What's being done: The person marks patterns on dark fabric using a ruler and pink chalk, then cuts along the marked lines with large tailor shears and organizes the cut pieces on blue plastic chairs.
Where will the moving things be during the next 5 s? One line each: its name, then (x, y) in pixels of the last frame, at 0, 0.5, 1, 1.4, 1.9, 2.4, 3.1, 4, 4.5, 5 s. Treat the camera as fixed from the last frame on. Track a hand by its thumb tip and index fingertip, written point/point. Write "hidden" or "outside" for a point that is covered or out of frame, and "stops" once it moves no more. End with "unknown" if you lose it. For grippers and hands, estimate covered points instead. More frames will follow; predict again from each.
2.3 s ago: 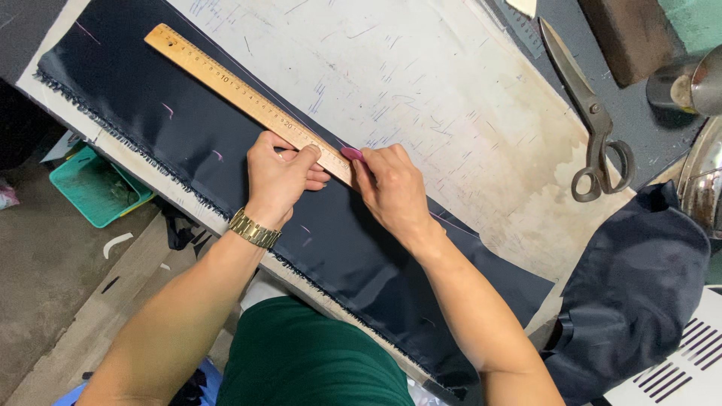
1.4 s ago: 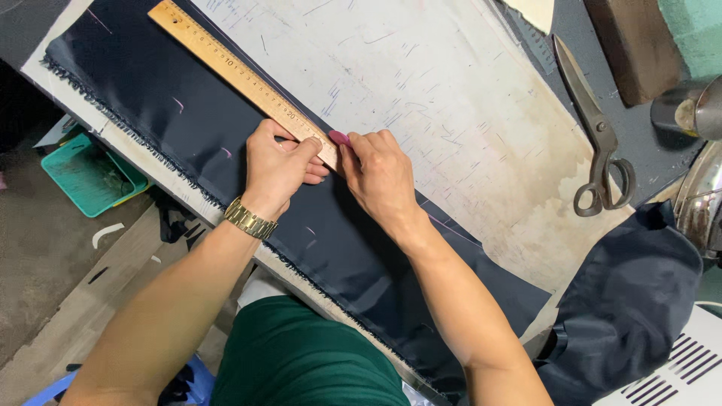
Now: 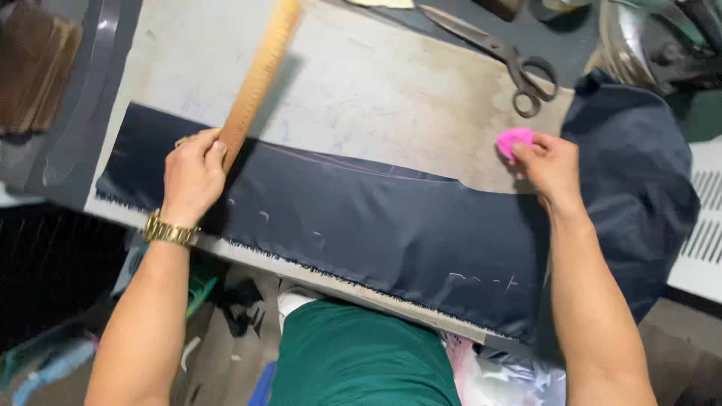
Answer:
wooden ruler: (244, 111) (241, 18) (232, 5) stops
pink tailor's chalk: (513, 143) (472, 131) (473, 118) stops
long navy fabric panel with chalk marks: (333, 220) (333, 220) (339, 220) (340, 217) (327, 177) (336, 147) stops
left hand: (221, 141)/(228, 127) (257, 19)/(260, 0) (206, 147)/(214, 116) (199, 148)/(196, 141) (196, 104)/(192, 96) (369, 175)/(374, 171) outside outside outside outside
right hand: (511, 146)/(518, 136) (471, 134)/(477, 127) (549, 196)/(568, 191) (526, 216)/(552, 202) (525, 179)/(552, 167) (512, 279)/(526, 281) outside outside outside outside

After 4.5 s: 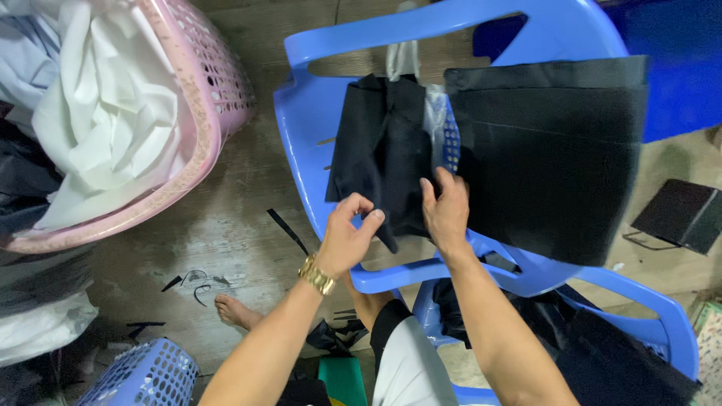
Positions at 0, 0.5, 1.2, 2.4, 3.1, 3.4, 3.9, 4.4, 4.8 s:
black T-shaped fabric piece: (367, 169) (404, 274) (461, 260) hidden outside outside outside outside outside
left hand: (379, 213)/(372, 211) (371, 278)/(366, 280) (462, 260)/(449, 271) outside outside outside outside outside outside
right hand: (425, 180)/(437, 170) (447, 248)/(431, 243) (505, 197)/(497, 181) unknown

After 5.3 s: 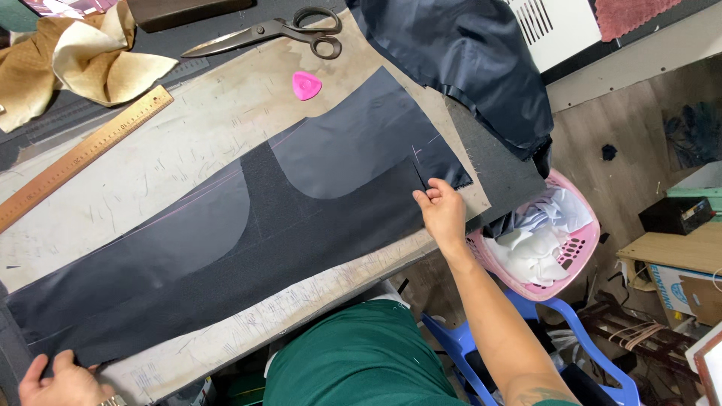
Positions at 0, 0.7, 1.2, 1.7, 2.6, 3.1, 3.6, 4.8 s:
black T-shaped fabric piece: (262, 254) (266, 263) (261, 267) (261, 262) (265, 271) (265, 269) (255, 265) (242, 273)
left hand: (67, 352)/(39, 357) (74, 359)/(66, 369) (67, 357)/(57, 394) (71, 350)/(70, 382) (81, 345)/(95, 358) (77, 344)/(92, 357) (66, 353)/(63, 367) (59, 354)/(66, 370)
right hand: (415, 192)/(428, 182) (416, 193)/(429, 182) (423, 186)/(436, 177) (425, 182)/(439, 173) (425, 191)/(437, 182) (429, 190)/(443, 174) (382, 202)/(395, 188) (381, 200)/(398, 186)

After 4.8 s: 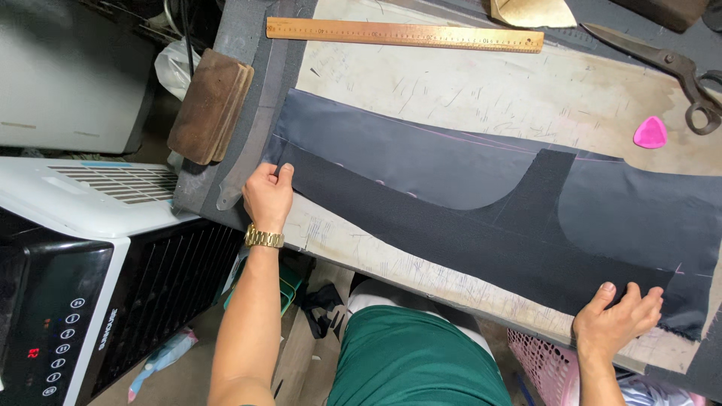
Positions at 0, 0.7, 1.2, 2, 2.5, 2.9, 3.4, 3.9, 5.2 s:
wooden ruler: (403, 35) (403, 35) (403, 35) (403, 35) (403, 35) (403, 35) (403, 35) (382, 44) (513, 211)
pink tailor's chalk: (650, 133) (650, 133) (650, 133) (650, 133) (650, 133) (650, 133) (650, 133) (647, 138) (587, 170)
black T-shaped fabric piece: (485, 246) (481, 247) (489, 250) (539, 261) (545, 251) stops
left hand: (288, 168)/(283, 183) (339, 197)/(334, 187) (430, 247)/(444, 235) (473, 218)/(482, 204) (422, 178)/(432, 159) (422, 177)/(427, 157) (540, 275)/(559, 268) (437, 65)/(445, 43) (555, 193)/(552, 179)
right hand: (611, 287)/(626, 286) (609, 290)/(629, 287) (537, 278)/(550, 275) (652, 289)/(652, 282) (645, 294)/(643, 283) (650, 300)/(646, 284) (695, 303)/(689, 288) (653, 149)/(676, 143) (600, 174)/(603, 165)

